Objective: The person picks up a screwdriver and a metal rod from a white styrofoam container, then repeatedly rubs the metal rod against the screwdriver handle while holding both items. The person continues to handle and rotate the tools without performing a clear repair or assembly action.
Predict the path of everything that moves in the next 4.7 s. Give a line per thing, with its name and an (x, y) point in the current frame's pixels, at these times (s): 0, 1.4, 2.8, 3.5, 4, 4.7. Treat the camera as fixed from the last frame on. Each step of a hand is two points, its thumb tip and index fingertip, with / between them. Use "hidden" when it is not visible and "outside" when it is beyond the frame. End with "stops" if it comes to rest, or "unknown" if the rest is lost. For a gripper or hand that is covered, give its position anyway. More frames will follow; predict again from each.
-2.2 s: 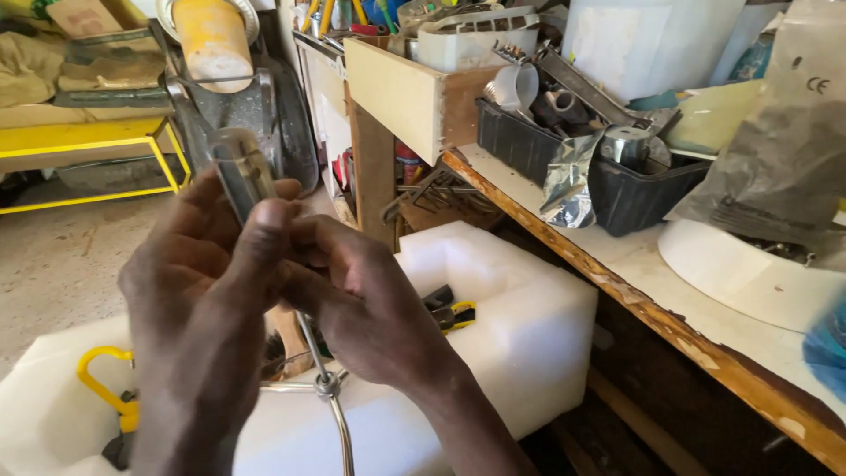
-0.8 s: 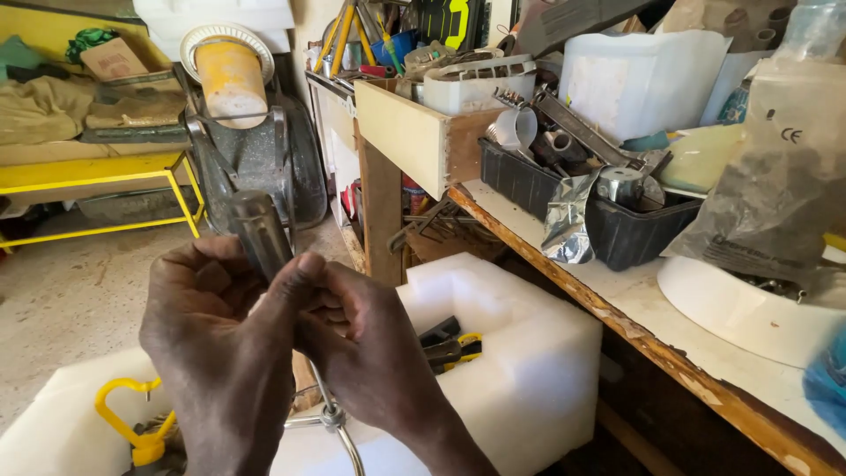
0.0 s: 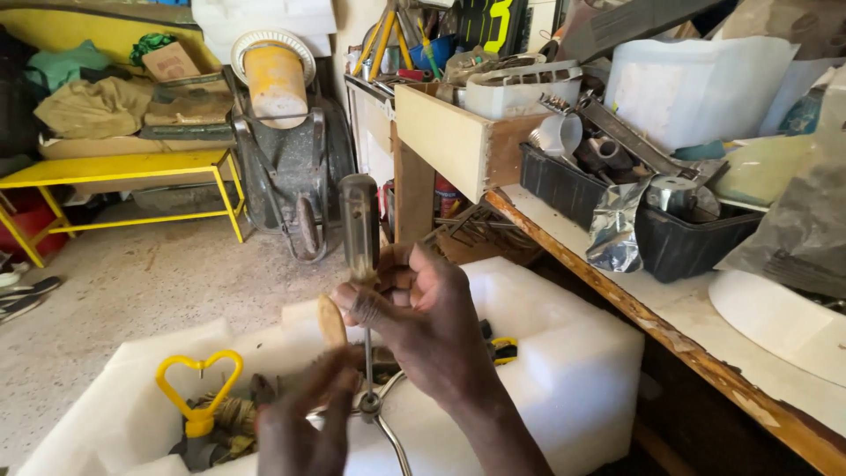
screwdriver with translucent handle: (362, 264) (388, 287) (359, 253) (370, 257) (361, 276) (354, 242)
three-armed metal rod piece: (369, 406) (387, 420) (372, 411) stops
left hand: (358, 376)/(351, 345) (378, 411)/(363, 394) (387, 253)/(352, 220) (379, 262)/(400, 226) (377, 285)/(396, 242) (372, 255)/(386, 223)
right hand: (337, 294)/(359, 274) (360, 302)/(368, 303) (352, 290)/(341, 271) (348, 306)/(351, 296) (337, 310)/(351, 287) (340, 273)/(333, 251)

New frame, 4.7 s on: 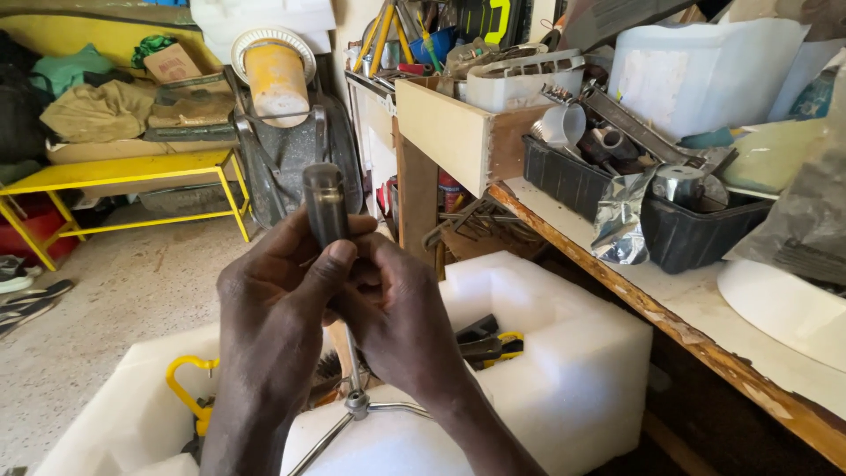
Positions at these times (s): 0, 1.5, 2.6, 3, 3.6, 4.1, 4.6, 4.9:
screwdriver with translucent handle: (333, 238) (324, 226) (325, 228) (332, 247) (332, 270) (333, 266) (351, 262) (349, 251)
three-armed metal rod piece: (357, 405) (357, 405) (357, 405) (357, 405) (357, 405) (357, 405) (361, 403) (372, 396)
left hand: (351, 251)/(366, 218) (347, 217)/(342, 201) (348, 208)/(313, 186) (326, 199)/(356, 198) (318, 218)/(351, 199) (312, 266)/(337, 240) (378, 412)/(375, 380) (389, 400)/(381, 383)
right hand: (318, 270)/(313, 248) (316, 248)/(317, 271) (320, 275)/(314, 267) (319, 275)/(324, 281) (305, 301)/(318, 308) (309, 295)/(308, 297) (329, 283)/(325, 295) (327, 273)/(319, 271)

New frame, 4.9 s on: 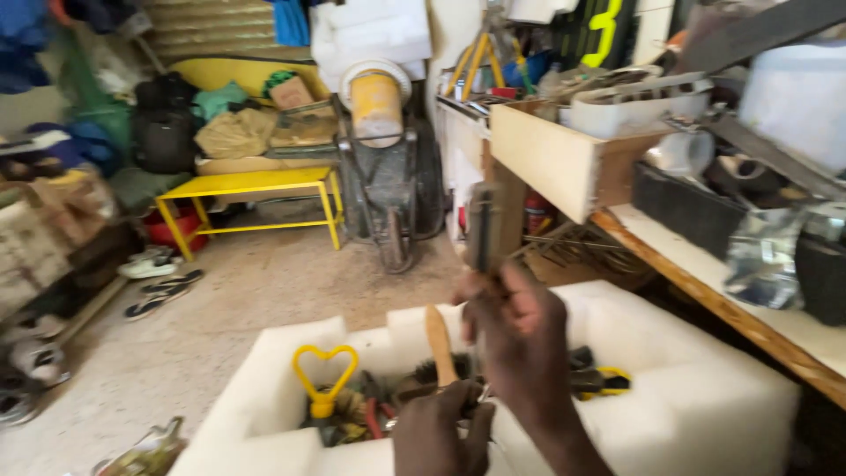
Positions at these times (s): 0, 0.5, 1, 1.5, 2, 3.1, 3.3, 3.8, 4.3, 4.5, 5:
screwdriver with translucent handle: (482, 264) (482, 295) (501, 313) (580, 303) (559, 327) (490, 357) (503, 344) (488, 342) (496, 339) (496, 338) (489, 342)
three-armed metal rod piece: (476, 401) (448, 378) (429, 344) (427, 329) (435, 329) (399, 335) (396, 339) (375, 343) (389, 340) stops
left hand: (489, 407)/(482, 390) (437, 358)/(448, 351) (419, 318)/(424, 322) (420, 309)/(413, 311) (407, 308)/(408, 314) (387, 309)/(391, 306) (396, 319)/(395, 312) (371, 325)/(371, 319) (394, 322)/(387, 315) (394, 320)/(385, 314) (386, 321)/(378, 313)
right hand: (465, 281)/(453, 279) (488, 311)/(487, 306) (495, 326)/(499, 313) (550, 299)/(552, 303) (540, 312)/(529, 324) (465, 359)/(467, 351) (477, 338)/(478, 326) (503, 329)/(484, 335) (511, 329)/(511, 331) (510, 327)/(514, 330) (501, 336)/(501, 333)

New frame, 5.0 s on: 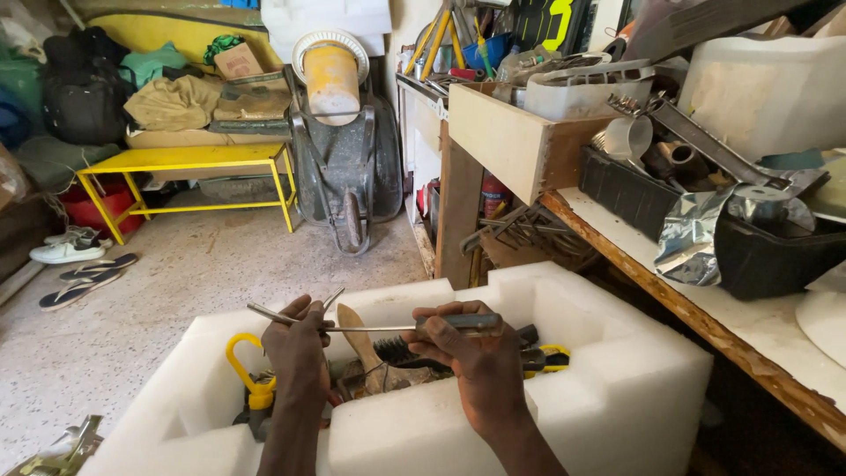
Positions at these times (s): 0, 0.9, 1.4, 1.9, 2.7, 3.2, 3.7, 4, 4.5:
screwdriver with translucent handle: (420, 325) (422, 320) (410, 326) (399, 326) (410, 322) (403, 324) (396, 326) (390, 324) (386, 328)
three-armed metal rod piece: (315, 325) (316, 320) (304, 325) (294, 325) (304, 324) (295, 326) (290, 326) (288, 329) (283, 334)
left hand: (319, 306)/(312, 298) (323, 307)/(314, 299) (314, 310)/(308, 302) (302, 316)/(294, 304) (313, 316)/(306, 305) (306, 320)/(302, 304) (301, 311)/(291, 301) (300, 315)/(289, 308) (293, 312)/(283, 309)
right hand: (432, 319)/(433, 315) (433, 313)/(445, 314) (430, 319)/(447, 311) (448, 307)/(442, 304) (452, 296)/(452, 312) (446, 298)/(453, 325) (438, 308)/(439, 329) (429, 321)/(430, 303) (429, 320)/(428, 310)

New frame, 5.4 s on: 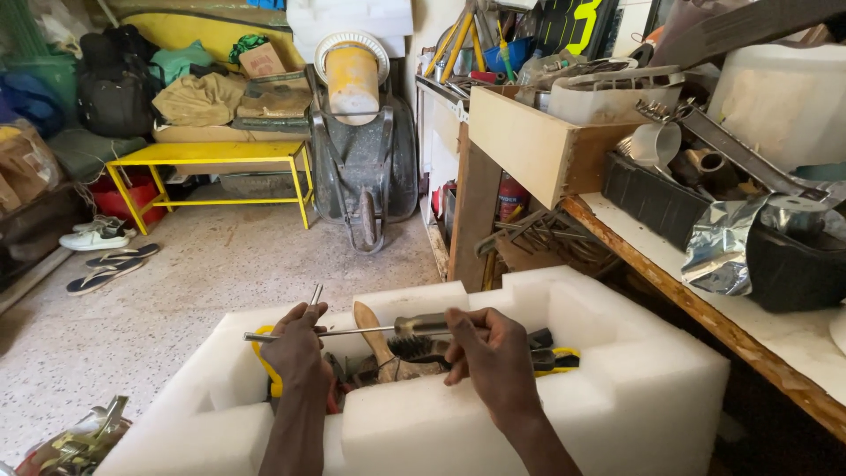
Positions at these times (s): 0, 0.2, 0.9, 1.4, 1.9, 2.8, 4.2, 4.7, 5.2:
left hand: (317, 311)/(307, 306) (314, 307)/(306, 304) (307, 310)/(309, 306) (306, 316)/(306, 310) (309, 317)/(306, 309) (311, 318)/(311, 308) (288, 308)/(303, 311) (303, 312)/(305, 315) (298, 313)/(299, 315)
right hand: (450, 311)/(453, 328) (450, 310)/(454, 304) (451, 312)/(453, 332) (447, 314)/(449, 335) (441, 313)/(448, 338) (446, 313)/(448, 322) (444, 313)/(447, 337) (443, 312)/(447, 338) (442, 315)/(440, 338)

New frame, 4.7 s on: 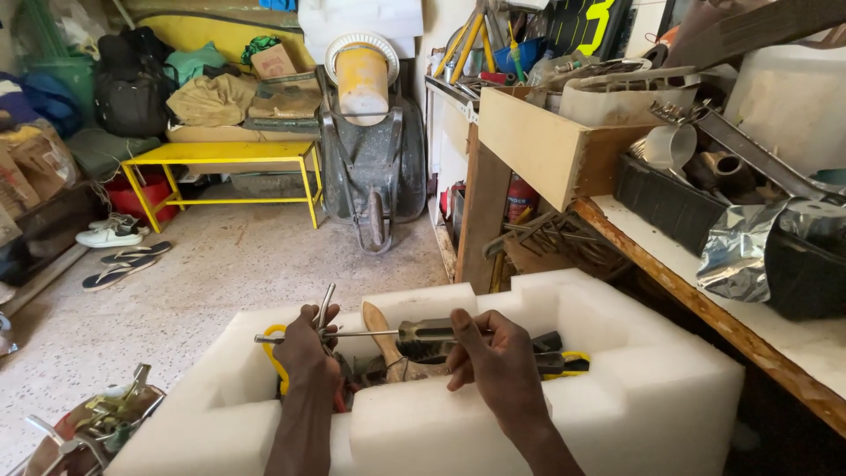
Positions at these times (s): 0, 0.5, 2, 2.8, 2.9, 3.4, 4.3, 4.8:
screwdriver with translucent handle: (407, 331) (402, 333) (403, 325) (398, 332) (401, 339) (409, 331) (425, 318) (456, 305)
three-armed metal rod piece: (319, 333) (313, 333) (311, 332) (312, 332) (312, 331) (320, 323) (325, 299) (344, 290)
left hand: (314, 311)/(315, 313) (308, 312)/(309, 314) (317, 318)/(309, 313) (308, 310)/(309, 314) (307, 309)/(307, 313) (300, 306)/(293, 324) (320, 304)/(328, 312) (333, 288)/(347, 292)
right hand: (454, 313)/(457, 339) (453, 316)/(450, 339) (452, 322)/(444, 303) (448, 316)/(452, 350) (446, 322)/(445, 322) (453, 337)/(445, 324) (469, 327)/(462, 313) (513, 296)/(503, 307)

